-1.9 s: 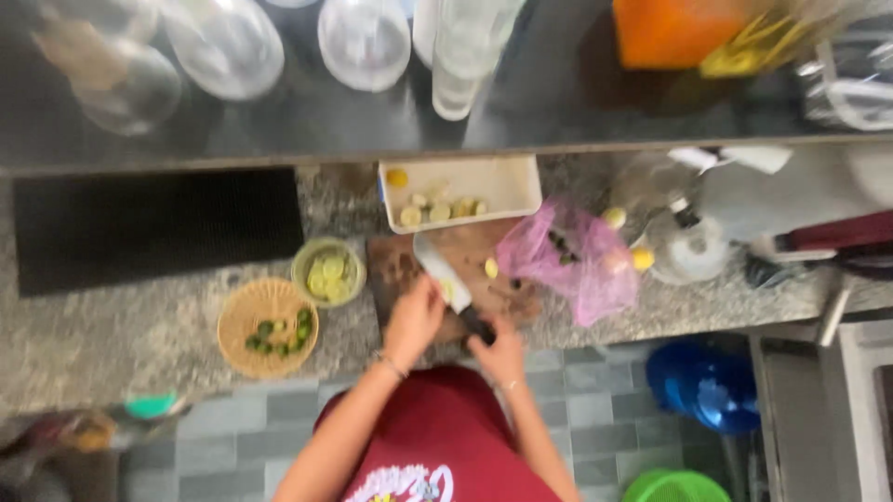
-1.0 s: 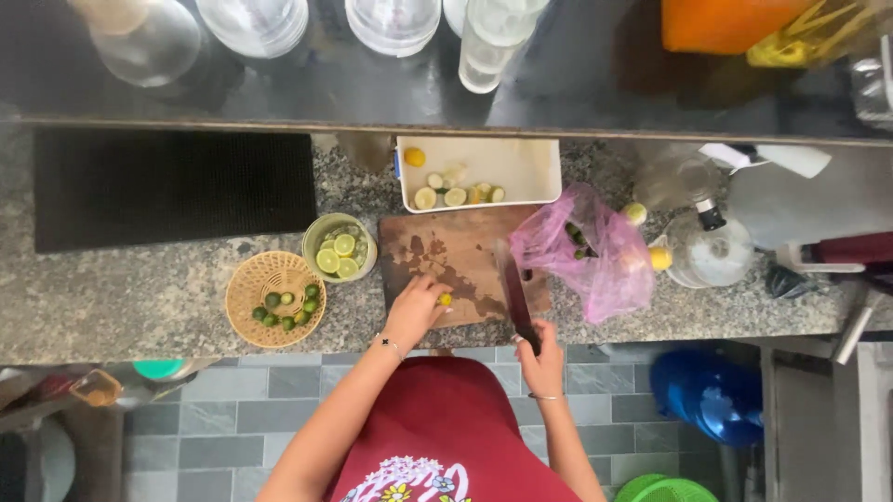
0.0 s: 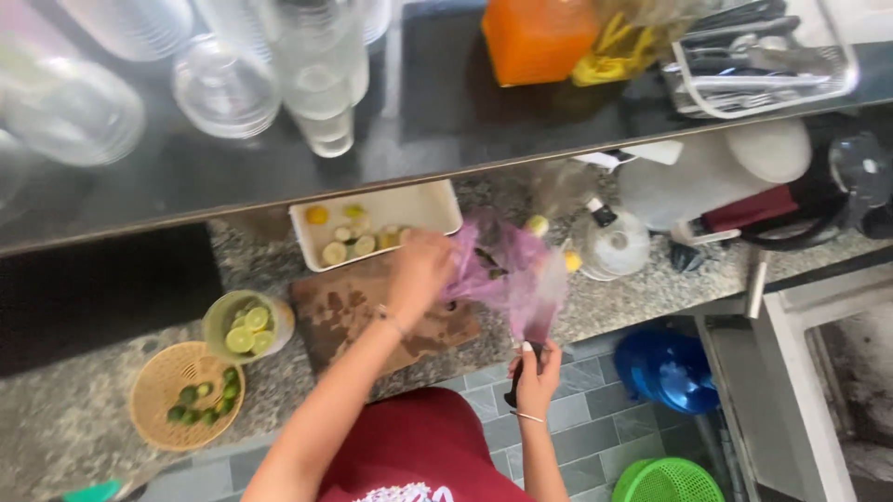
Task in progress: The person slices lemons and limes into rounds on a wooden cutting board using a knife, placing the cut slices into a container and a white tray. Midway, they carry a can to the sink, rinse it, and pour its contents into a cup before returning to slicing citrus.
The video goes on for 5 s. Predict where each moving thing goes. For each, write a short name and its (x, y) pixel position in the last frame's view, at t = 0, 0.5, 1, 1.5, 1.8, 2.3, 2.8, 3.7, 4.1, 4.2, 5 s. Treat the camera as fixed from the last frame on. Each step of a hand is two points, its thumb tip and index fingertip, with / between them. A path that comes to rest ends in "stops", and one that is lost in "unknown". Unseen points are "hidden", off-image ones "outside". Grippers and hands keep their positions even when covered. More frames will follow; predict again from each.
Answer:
black-handled kitchen knife: (532, 329) (607, 348) (562, 326) (371, 336) (346, 340) (322, 373) (294, 344) (375, 349) (383, 310) (392, 303) (391, 322)
yellow lemon: (571, 261) (580, 266) (497, 290) (349, 338) (334, 358) (305, 383) (293, 389) (317, 364) (373, 338) (381, 335) (365, 338)
clear plastic wrap: hidden hidden (508, 285) (376, 320) (357, 353) (327, 358) (314, 353) (346, 338) (400, 322) (410, 314) (388, 325)
left hand: (454, 263)/(457, 251) (576, 275)/(576, 258) (490, 281)/(515, 279) (357, 339)/(351, 326) (352, 353)/(333, 347) (346, 394)/(302, 356) (287, 371)/(318, 353) (345, 373)/(330, 322) (391, 332)/(386, 327) (399, 333)/(384, 325) (368, 334)/(366, 319)
right hand: (525, 347)/(537, 338) (581, 366)/(597, 362) (574, 353)/(550, 354) (395, 368)/(387, 329) (373, 371)/(367, 340) (341, 405)/(329, 361) (323, 403)/(324, 360) (393, 364)/(380, 390) (414, 352)/(407, 334) (418, 342)/(419, 314) (410, 343)/(402, 322)

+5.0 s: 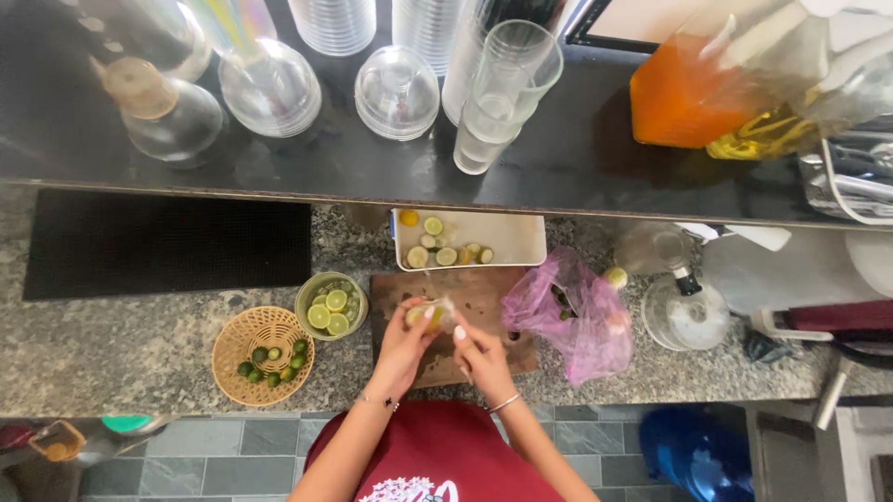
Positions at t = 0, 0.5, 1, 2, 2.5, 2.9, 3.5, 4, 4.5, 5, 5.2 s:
black-handled kitchen knife: (446, 310) (476, 302) (505, 263) (436, 356) (446, 357) (432, 335) (466, 351) (449, 351) (427, 326) (459, 347) (442, 338)
yellow lemon: (424, 317) (433, 337) (404, 327) (413, 340) stops
clear plastic wrap: (444, 311) (460, 307) (478, 277) (509, 224) stops
left hand: (425, 315)/(424, 301) (424, 334)/(442, 312) (400, 311)/(414, 308) (411, 355)/(406, 328) (417, 352)/(411, 333) (421, 348)/(414, 333) (417, 348)/(405, 331) stops
right hand: (461, 332)/(455, 313) (478, 320)/(475, 301) (517, 249)/(497, 282) (446, 402)/(451, 368) (471, 399)/(460, 368) (455, 376)/(446, 342) (491, 397)/(484, 360) (474, 393)/(465, 358) (450, 363)/(441, 327) (484, 393)/(475, 354) (470, 381)/(463, 344)

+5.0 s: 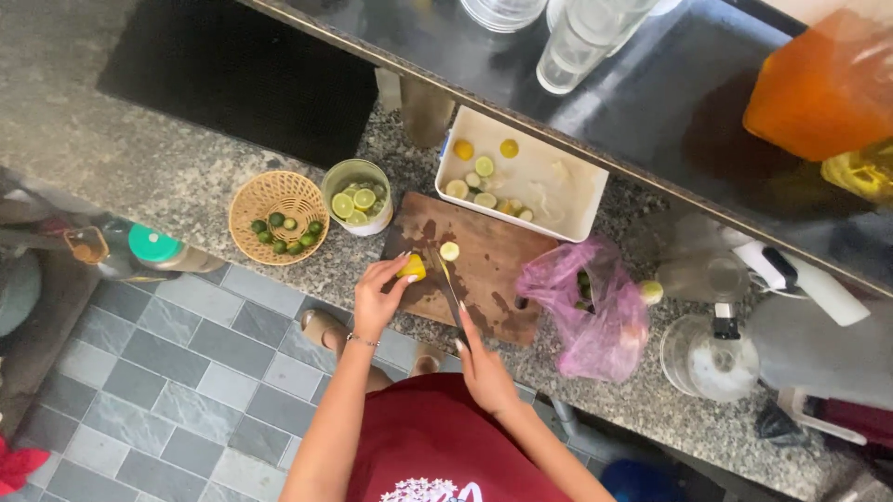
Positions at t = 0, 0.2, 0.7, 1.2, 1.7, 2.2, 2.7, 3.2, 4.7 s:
black-handled kitchen knife: (452, 294) (437, 278) (432, 277) (441, 306) (431, 277) (424, 270) (422, 267) (441, 288) (433, 285)
right hand: (459, 349)/(465, 307) (449, 331)/(456, 291) (440, 321)/(445, 282) (452, 358)/(456, 317) (439, 326)/(446, 285) (436, 324)/(442, 283) (433, 318)/(438, 277) (452, 345)/(460, 304) (446, 334)/(451, 294)

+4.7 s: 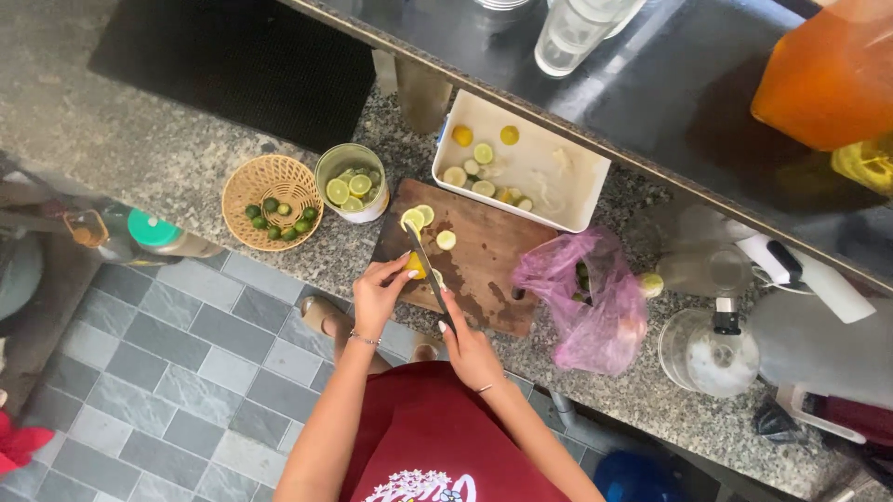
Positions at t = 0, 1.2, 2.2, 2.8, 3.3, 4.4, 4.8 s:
black-handled kitchen knife: (431, 279) (417, 255) (426, 279) (428, 276) (430, 282) (429, 285) (412, 256)
right hand: (444, 328)/(449, 289) (432, 309)/(436, 270) (442, 330)/(446, 291) (443, 327)/(448, 289) (441, 322)/(444, 283) (444, 335)/(448, 295) (425, 305)/(431, 265)

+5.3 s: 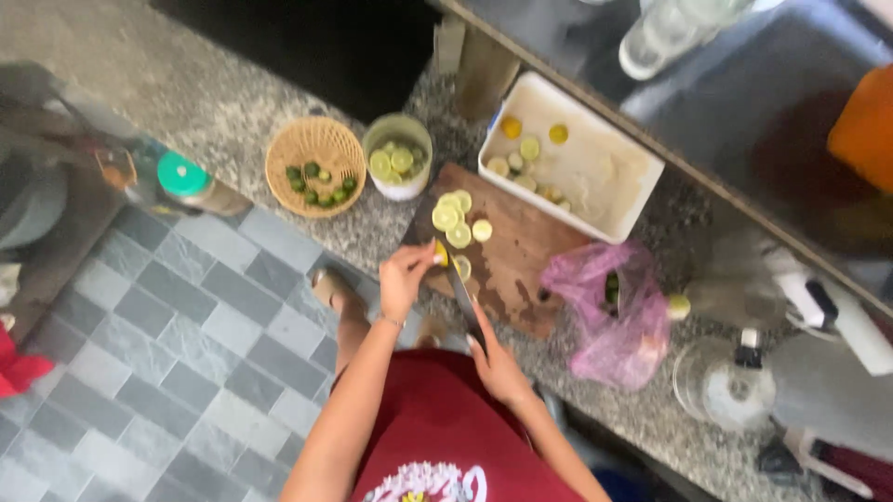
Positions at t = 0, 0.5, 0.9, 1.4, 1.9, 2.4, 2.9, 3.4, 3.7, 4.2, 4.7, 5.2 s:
black-handled kitchen knife: (460, 291) (455, 267) (450, 253) (447, 245) (444, 251) (437, 248) (446, 264) (474, 269) (501, 267) (509, 275) (480, 282) (496, 279)
bunch of lemon slices: (452, 216) (452, 216) (452, 216) (452, 216) (452, 216) (452, 216) (452, 216) (452, 216) (452, 216) (452, 216) (448, 224) (455, 234)
left hand: (433, 259)/(431, 247) (436, 265)/(435, 250) (435, 263)/(434, 251) (434, 265)/(436, 249) (434, 267)/(435, 253) (431, 270)/(433, 255) (435, 280)/(440, 270) (438, 270)/(434, 243) (439, 275)/(439, 251) (442, 205)/(453, 196) (437, 239)/(450, 194) (451, 232)/(453, 219)
right hand: (471, 340)/(480, 299) (461, 319)/(471, 281) (455, 305)/(466, 267) (451, 297)/(463, 257) (453, 302)/(463, 265) (445, 293)/(450, 255) (451, 311)/(458, 274) (472, 316)/(487, 280) (487, 311)/(508, 281) (477, 308)/(509, 293) (450, 315)/(480, 304) (469, 315)/(496, 297)

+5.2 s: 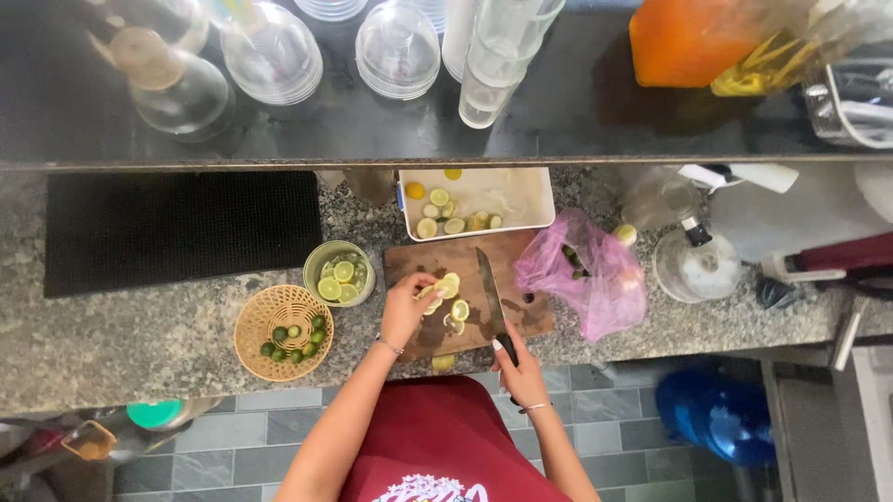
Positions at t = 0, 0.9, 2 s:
bunch of lemon slices: (438, 291) (344, 272) (344, 272)
left hand: (438, 294)/(432, 283) (320, 260)/(317, 246) (383, 279)/(371, 261)
right hand: (496, 346)/(505, 317) (497, 332)/(499, 303) (522, 344)/(523, 318)

